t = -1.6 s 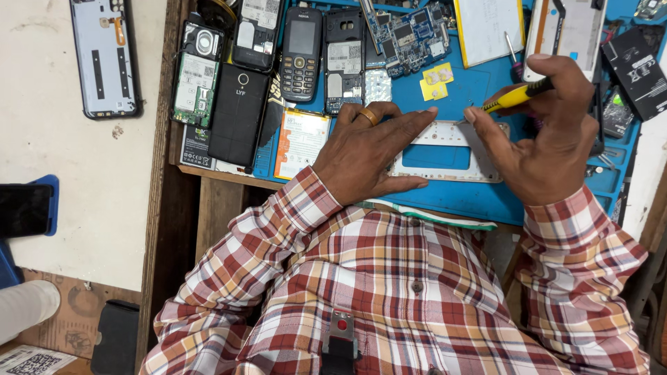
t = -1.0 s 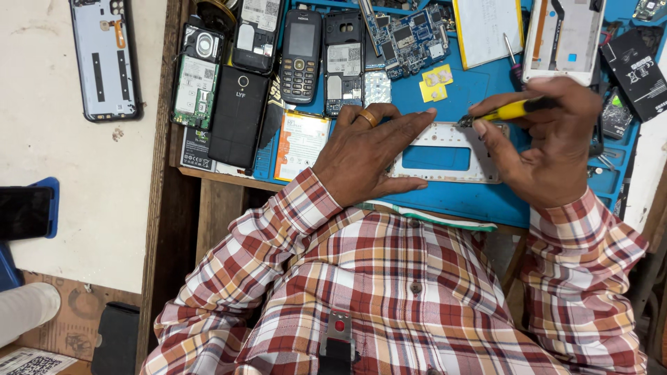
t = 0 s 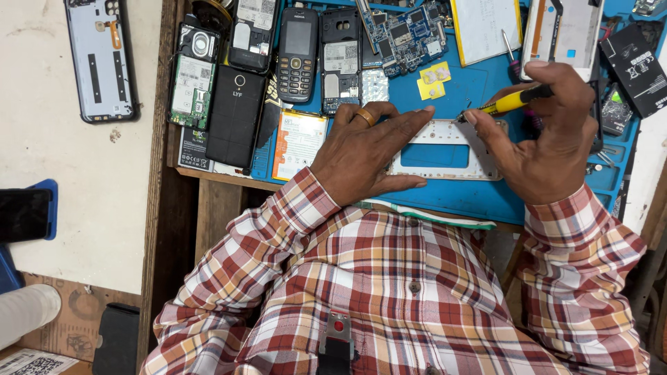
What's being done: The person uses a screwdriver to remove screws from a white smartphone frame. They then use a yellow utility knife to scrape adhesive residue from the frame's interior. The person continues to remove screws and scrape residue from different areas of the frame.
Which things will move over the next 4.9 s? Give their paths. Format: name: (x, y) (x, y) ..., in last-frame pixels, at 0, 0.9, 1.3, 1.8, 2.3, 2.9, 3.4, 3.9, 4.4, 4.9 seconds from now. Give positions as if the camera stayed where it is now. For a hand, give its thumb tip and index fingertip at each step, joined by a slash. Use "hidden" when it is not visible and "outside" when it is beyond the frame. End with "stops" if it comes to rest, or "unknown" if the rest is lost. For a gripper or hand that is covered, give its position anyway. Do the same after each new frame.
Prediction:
yellow and black screwdriver: (505, 103) (507, 99) (508, 103) (486, 100) (462, 103) (462, 104) (460, 104) (459, 107) (468, 102) (447, 91)
white smartphone frame: (448, 149) (450, 148) (450, 150) (442, 147) (440, 147) (441, 148) (433, 151) stops
left hand: (424, 187)/(428, 110) (425, 188)/(431, 107) (426, 187)/(423, 99) (424, 190)/(419, 99) (423, 192)/(418, 100) (424, 191)/(418, 98) (459, 133)/(471, 85) (466, 128)/(477, 92) (470, 122)/(452, 98) (467, 108)/(459, 69)
right hand: (474, 113)/(533, 69) (477, 112)/(531, 68) (486, 116)/(529, 69) (462, 113)/(507, 65) (444, 112)/(470, 63) (446, 114)/(471, 71) (451, 140)/(473, 77) (456, 158)/(464, 91) (460, 148)/(475, 82) (438, 128)/(442, 64)

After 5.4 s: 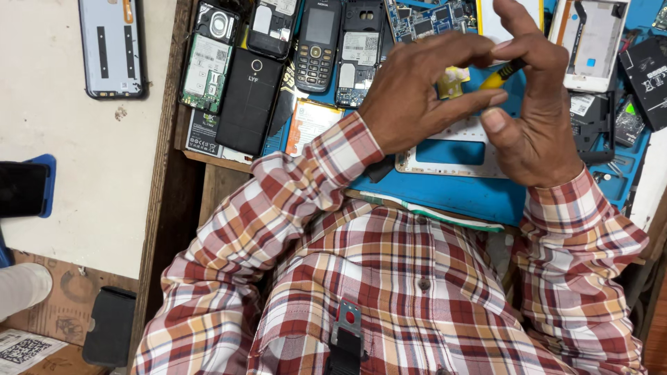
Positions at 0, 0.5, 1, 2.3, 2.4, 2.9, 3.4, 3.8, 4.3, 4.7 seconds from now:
yellow and black screwdriver: (490, 83) (484, 89) (519, 92) (583, 87) (583, 87) (585, 87) (569, 83) (486, 81) (479, 80) (479, 82)
white smartphone frame: (462, 146) (462, 146) (469, 145) (464, 112) (464, 110) (469, 125) (477, 136) (469, 134) stops
left hand: (499, 97)/(489, 57) (498, 108)/(493, 72) (433, 166)/(430, 103) (401, 105)/(420, 80) (400, 108)/(422, 83) (408, 114)/(429, 96) (428, 125)/(434, 90) (429, 174)/(431, 76) (423, 173)/(426, 75) (422, 173)/(424, 71)
right hand: (489, 119)/(504, 53) (472, 129)/(487, 60) (501, 103)/(557, 58) (575, 102)/(567, 100) (576, 105)/(568, 102) (574, 99)/(567, 99) (538, 95)/(563, 86) (472, 91)/(532, 43) (466, 89)/(517, 46) (466, 89)/(517, 48)

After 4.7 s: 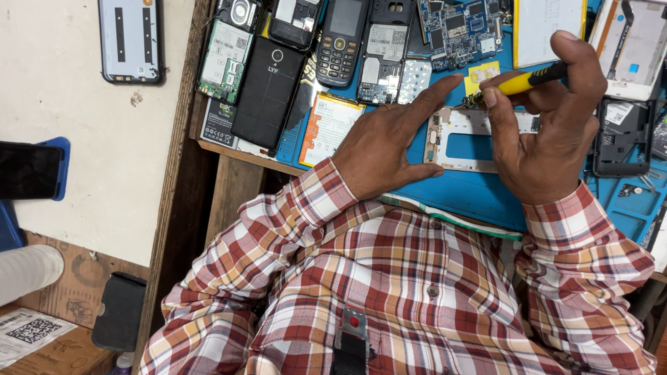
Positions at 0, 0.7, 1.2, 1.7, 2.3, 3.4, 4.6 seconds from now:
yellow and black screwdriver: (512, 86) (494, 87) (489, 91) (491, 92) (487, 93) (493, 90) (493, 91)
left hand: (440, 178)/(452, 72) (439, 178)/(453, 66) (482, 107)/(486, 85) (494, 117)/(504, 69) (498, 111)/(481, 65) (496, 110)/(472, 76) (508, 112)/(516, 69)
right hand: (496, 93)/(560, 53) (477, 92)/(524, 47) (518, 107)/(502, 61) (507, 106)/(503, 65) (503, 106)/(500, 70) (505, 101)/(507, 64) (495, 102)/(517, 66)

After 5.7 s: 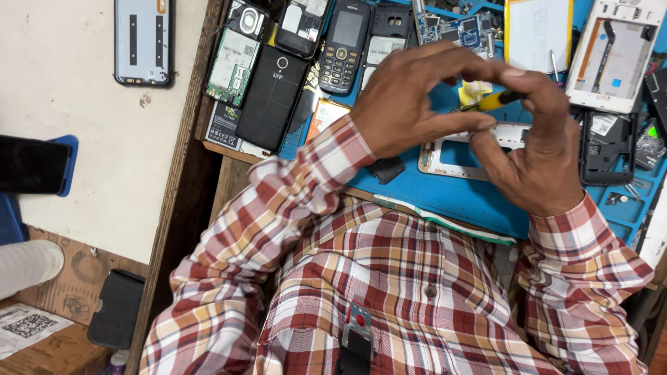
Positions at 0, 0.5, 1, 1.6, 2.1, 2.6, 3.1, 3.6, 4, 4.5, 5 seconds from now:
yellow and black screwdriver: (488, 103) (496, 98) (499, 96) (570, 87) (508, 96) (503, 96) (486, 102) (479, 98) (487, 96) (487, 95) (482, 100)
left hand: (489, 126)/(497, 70) (444, 179)/(434, 115) (438, 193)/(430, 115) (441, 189)/(436, 113) (438, 198)/(432, 123) (437, 199)/(432, 127) (438, 198)/(432, 126) (438, 198)/(430, 127) (438, 198)/(431, 127) (440, 199)/(428, 123) (441, 199)/(424, 125)
right hand: (475, 124)/(506, 78) (481, 105)/(523, 74) (470, 107)/(531, 66) (529, 118)/(623, 83) (478, 114)/(555, 57) (476, 113)/(544, 55) (458, 117)/(515, 70) (458, 119)/(497, 65) (460, 112)/(511, 65) (459, 112)/(515, 63) (463, 114)/(509, 64)

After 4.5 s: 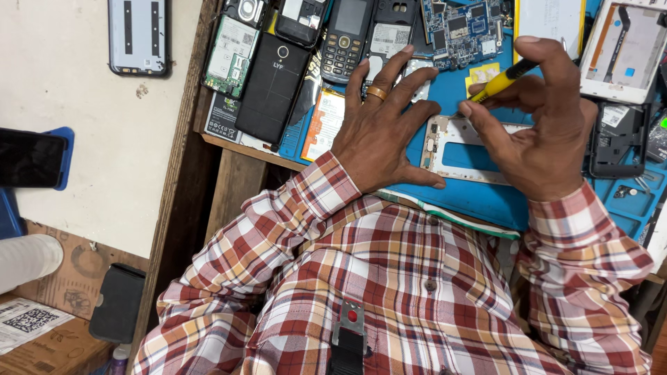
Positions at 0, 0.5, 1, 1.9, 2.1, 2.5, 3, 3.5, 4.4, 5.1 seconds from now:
yellow and black screwdriver: (494, 86) (488, 92) (493, 91) (502, 88) (497, 89) (530, 78) (551, 80) (592, 77) (631, 151) (632, 122)
white smartphone frame: (486, 151) (487, 152) (486, 153) (488, 152) (488, 152) (490, 151) (486, 151) (488, 147) (479, 137) (460, 120)
left hand: (442, 195)/(431, 115) (444, 194)/(426, 117) (444, 196)/(425, 120) (444, 194)/(428, 120) (444, 195)/(427, 120) (445, 194)/(432, 119) (440, 192)/(440, 114) (446, 187)/(437, 113) (465, 184)/(460, 107) (458, 159)/(467, 98)
right hand: (464, 104)/(524, 52) (468, 107)/(518, 54) (470, 108)/(520, 51) (470, 105)/(543, 43) (475, 106)/(534, 54) (500, 97)/(583, 43) (512, 100)/(615, 41) (546, 110)/(642, 57) (596, 157)/outside (592, 128)/outside

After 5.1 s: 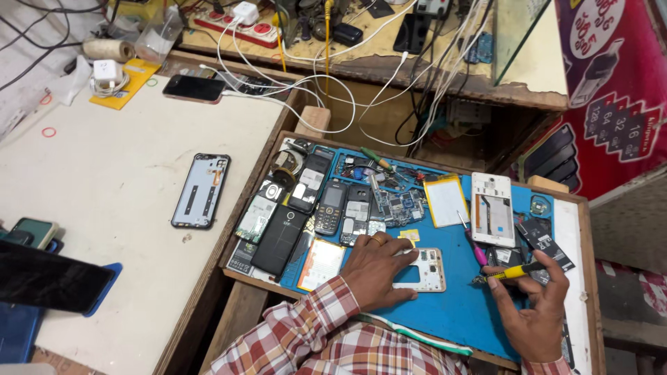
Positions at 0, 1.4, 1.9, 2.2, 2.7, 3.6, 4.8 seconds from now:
yellow and black screwdriver: (511, 273) (515, 284) (531, 285) (520, 289) (518, 292) (517, 293) (503, 296)
white smartphone frame: (411, 270) (427, 270) (432, 275) stops
left hand: (414, 299)/(414, 255) (433, 300)/(427, 261) (437, 302)/(435, 263) stops
right hand: (491, 277)/(533, 242) (497, 283)/(545, 269) (509, 285)/(560, 272) (501, 294)/(547, 278) (499, 298)/(545, 277) (500, 297)/(544, 277) (484, 298)/(518, 284)

